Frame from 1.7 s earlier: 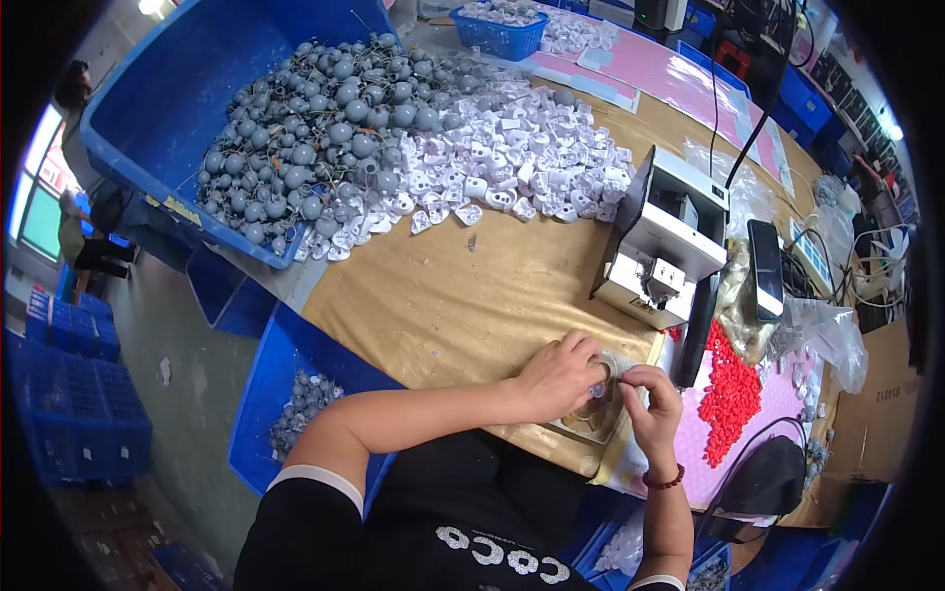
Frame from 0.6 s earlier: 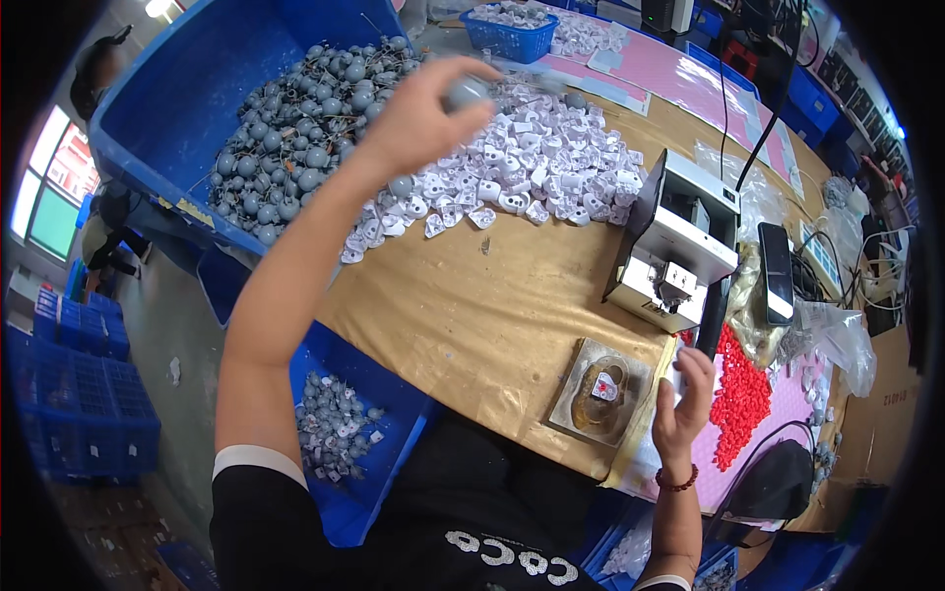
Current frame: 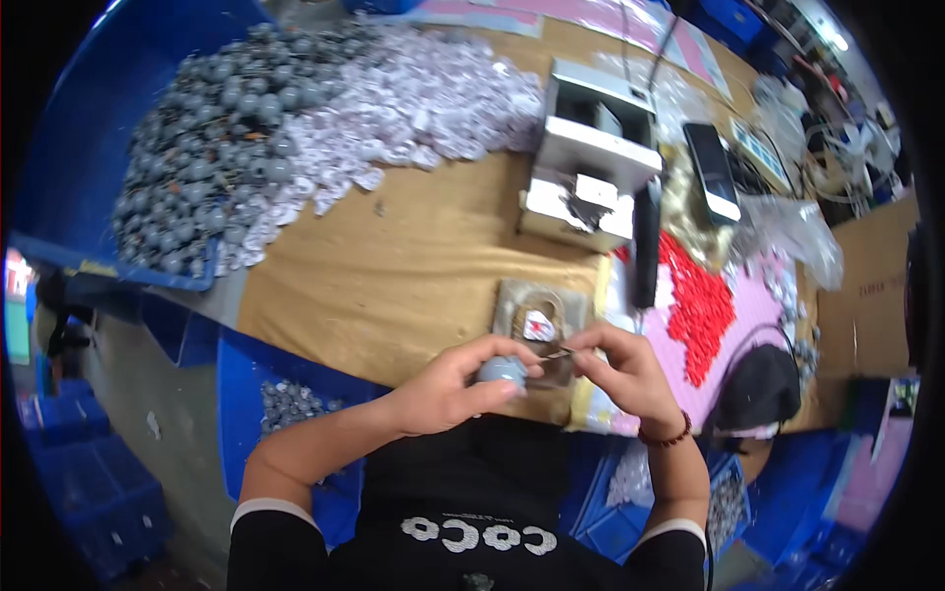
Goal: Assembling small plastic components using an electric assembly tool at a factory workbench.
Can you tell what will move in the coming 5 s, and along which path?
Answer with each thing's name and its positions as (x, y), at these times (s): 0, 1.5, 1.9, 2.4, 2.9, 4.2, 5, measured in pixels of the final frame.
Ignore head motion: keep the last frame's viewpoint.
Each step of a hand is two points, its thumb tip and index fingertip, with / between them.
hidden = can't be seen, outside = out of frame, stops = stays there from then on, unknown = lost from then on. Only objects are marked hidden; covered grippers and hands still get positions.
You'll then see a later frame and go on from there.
black electric screwdriver: (647, 241) (647, 241) (647, 241) (647, 241) (646, 234) (655, 245) (643, 309)
grey ball piece with wire: (503, 374) (607, 337) (594, 309) (543, 311) (544, 314) hidden hidden
left hand: (512, 388)/(528, 359) (508, 352)/(530, 329) (509, 353)/(531, 330) (509, 350)/(527, 329) (528, 336)/(542, 309) (531, 337)/(537, 314) (534, 332)/(534, 319)
right hand: (573, 362)/(567, 348) (592, 343)/(602, 324) (586, 322)/(587, 291) (534, 324)/(557, 295) (633, 245)/(659, 219) (557, 273)/(583, 259) (545, 314)/(564, 304)

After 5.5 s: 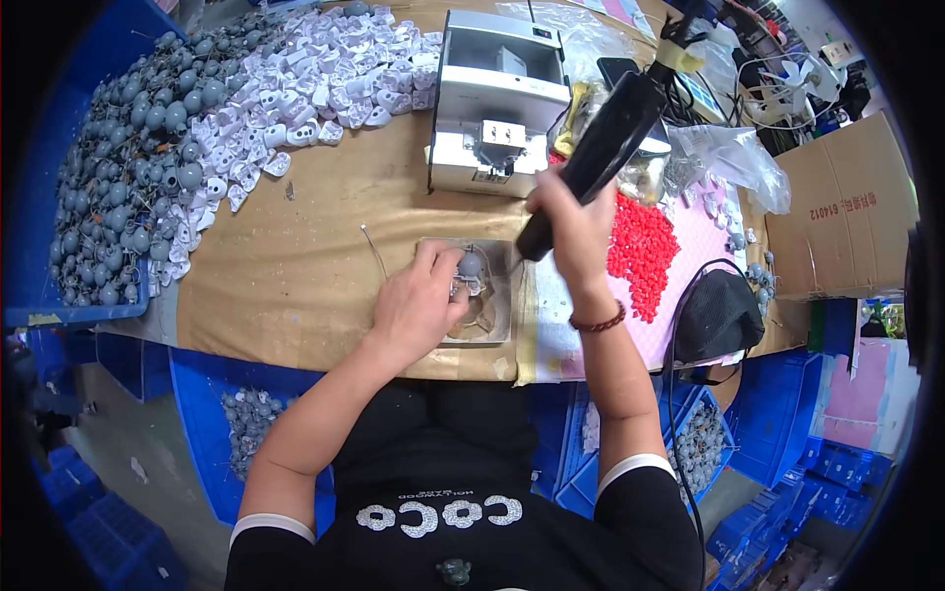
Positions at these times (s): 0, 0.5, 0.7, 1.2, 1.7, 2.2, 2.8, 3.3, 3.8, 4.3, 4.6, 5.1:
black electric screwdriver: (600, 158) (561, 175) stops
grey ball piece with wire: hidden hidden hidden hidden hidden hidden hidden outside (386, 315) (433, 341) (433, 341) (523, 287)
white plastic housing: hidden hidden hidden hidden (357, 251) (463, 282) stops
small red plastic insert: hidden hidden hidden hidden hidden (473, 286) (469, 302) (463, 239) hidden hidden hidden hidden
left hand: (460, 294)/(459, 259) (460, 298)/(466, 274) (454, 296)/(463, 274) (311, 220)/(313, 210) (351, 260)/(354, 243) (468, 300)/(466, 267) (356, 1)/outside outside (371, 356)/(396, 343) (450, 354)/(454, 345) (448, 361)/(458, 352) (464, 343)/(464, 288)
right hand: (535, 178)/(563, 159) (480, 261)/(484, 251) (480, 225)/(479, 218) (616, 248)/(616, 239) (616, 247)/(618, 244) (486, 296)/(488, 284) (472, 313)/(472, 291) (558, 206)/(561, 175) (475, 315)/(447, 295) (485, 303)/(470, 283) (484, 309)/(468, 284) (519, 305)/(511, 279)

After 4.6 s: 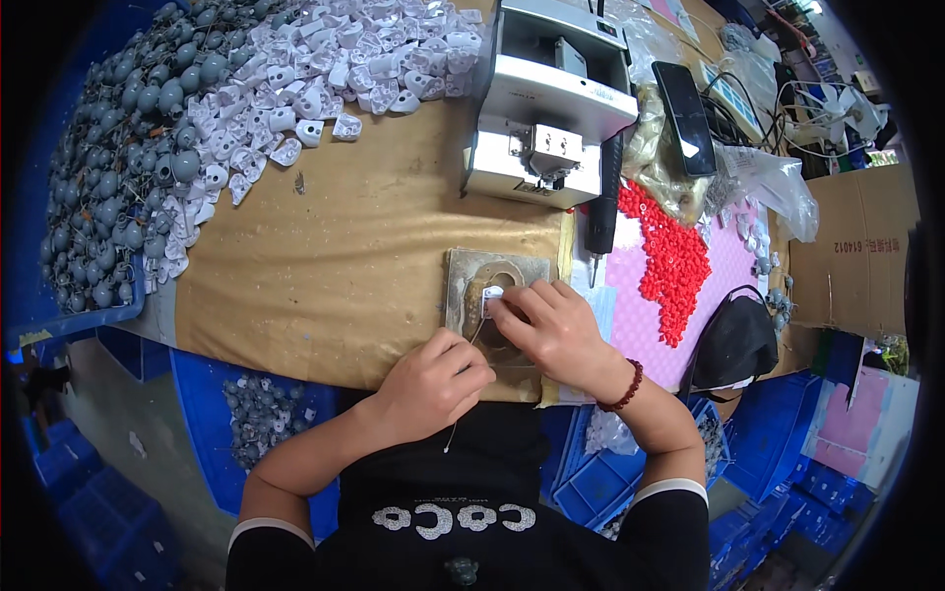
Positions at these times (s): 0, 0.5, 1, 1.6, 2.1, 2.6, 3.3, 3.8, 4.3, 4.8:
black electric screwdriver: (605, 194) (605, 194) (605, 194) (605, 194) (605, 194) (605, 194) (606, 188) (754, 201) (629, 106) (653, 242)
grey ball piece with wire: (456, 366) (555, 311) (544, 284) (505, 295) (506, 287) (501, 285) (507, 284) (504, 284) (503, 287) hidden
left hand: (470, 387)/(482, 379) (487, 364)/(492, 310) (490, 363)/(489, 313) (489, 357)/(486, 318) (492, 317)/(493, 290) (463, 335)/(485, 313) (492, 314)/(498, 286) stops
right hand: (513, 334)/(498, 307) (549, 329)/(543, 300) (554, 308)/(539, 305) (508, 314)/(499, 281) (503, 305)/(507, 253) (501, 305)/(492, 269) (601, 180)/(633, 148) (674, 154)/(739, 129) (561, 93)/(597, 61) (535, 280)/(578, 230)

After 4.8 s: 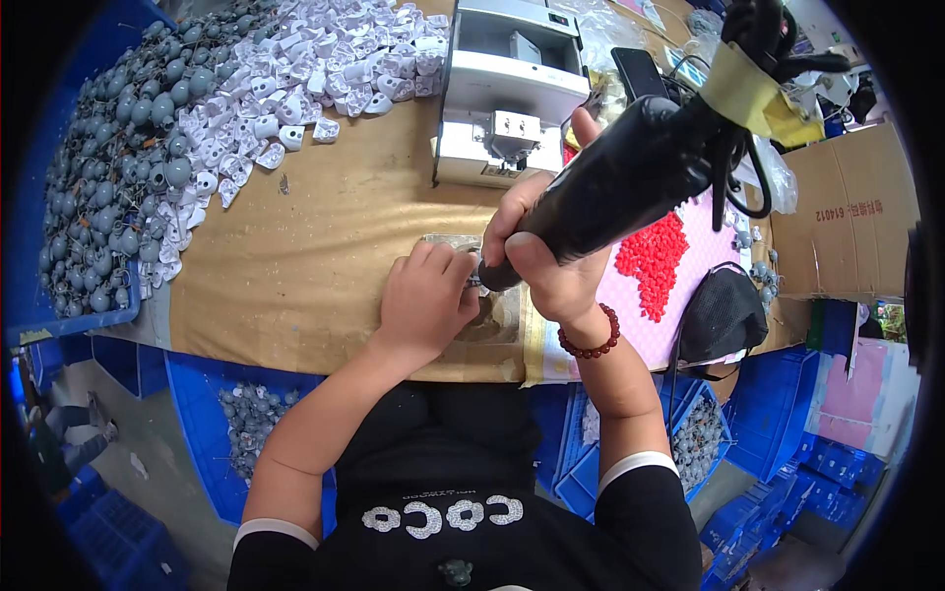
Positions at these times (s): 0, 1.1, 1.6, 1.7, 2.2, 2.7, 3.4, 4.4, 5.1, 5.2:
black electric screwdriver: (598, 189) (614, 149) (567, 173) stops
grey ball piece with wire: hidden hidden hidden hidden hidden hidden hidden (310, 151) (439, 345) (440, 344)
white plastic housing: hidden hidden hidden hidden hidden (410, 233) (473, 280) stops
left hand: (468, 291)/(470, 266) (468, 292)/(470, 258) (466, 296)/(467, 269) (462, 298)/(463, 269) (303, 251)/(307, 226) (403, 253)/(406, 229) (309, 78)/(310, 61) (321, 178)/(353, 135) (431, 374)/(458, 345) (431, 373)/(459, 345)
right hand: (494, 238)/(531, 189) (580, 158)/(595, 145) (487, 237)/(487, 232) (491, 217)/(485, 222) (626, 230)/(624, 222) (591, 244)/(594, 238) (490, 304)/(478, 289) (480, 264)/(490, 197) (487, 304)/(475, 288) (488, 305)/(475, 288)

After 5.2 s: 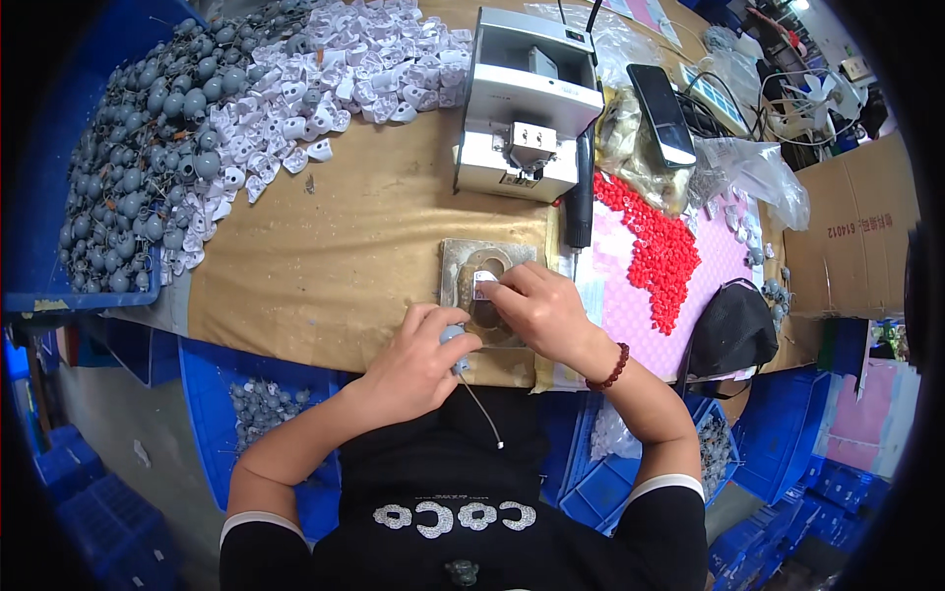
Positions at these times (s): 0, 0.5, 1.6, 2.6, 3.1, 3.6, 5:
black electric screwdriver: (580, 186) (580, 186) (580, 186) (580, 186) (581, 186) (706, 151) (599, 212)
grey ball piece with wire: (453, 344) (444, 306) (536, 260) (494, 269) (496, 267) (492, 268) hidden
left hand: (443, 372)/(472, 346) (457, 327)/(477, 289) (465, 316)/(484, 292) (470, 313)/(476, 292) (483, 297)/(490, 269) (483, 299)/(489, 270) (481, 295)/(480, 276)
right hand: (501, 309)/(489, 292) (524, 322)/(495, 291) (526, 259)/(530, 238) (493, 284)/(498, 239) (573, 185)/(602, 152) (646, 141)/(691, 99) (487, 268)/(524, 178)

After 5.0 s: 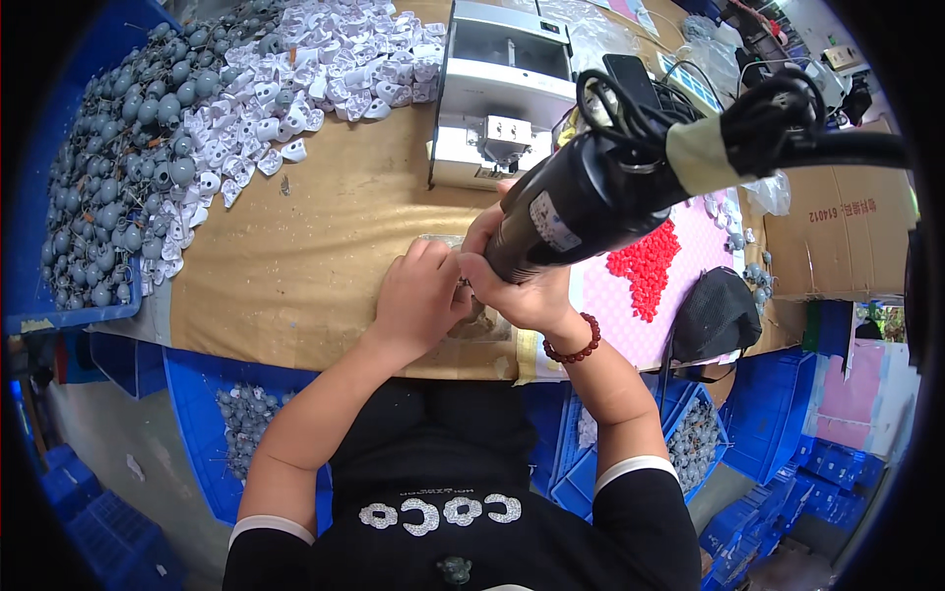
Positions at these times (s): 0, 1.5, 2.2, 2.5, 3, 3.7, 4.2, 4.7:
black electric screwdriver: (576, 204) (592, 146) stops
white plastic housing: hidden hidden (289, 152) (305, 189) (339, 257) (382, 258) (460, 284) (461, 280)
left hand: (460, 290)/(459, 271) (458, 294)/(459, 267) (283, 209)/(290, 190) (306, 172)/(314, 156) (335, 289)/(335, 275) (386, 266)/(388, 248) (464, 303)/(464, 264) (274, 62)/(285, 43)
right hand: (464, 263)/(499, 172) (480, 230)/(479, 230) (555, 202)/(554, 201) (558, 205)/(553, 196) (562, 235)/(562, 224) (522, 258)/(527, 251) (478, 290)/(483, 281) (474, 304)/(468, 286)

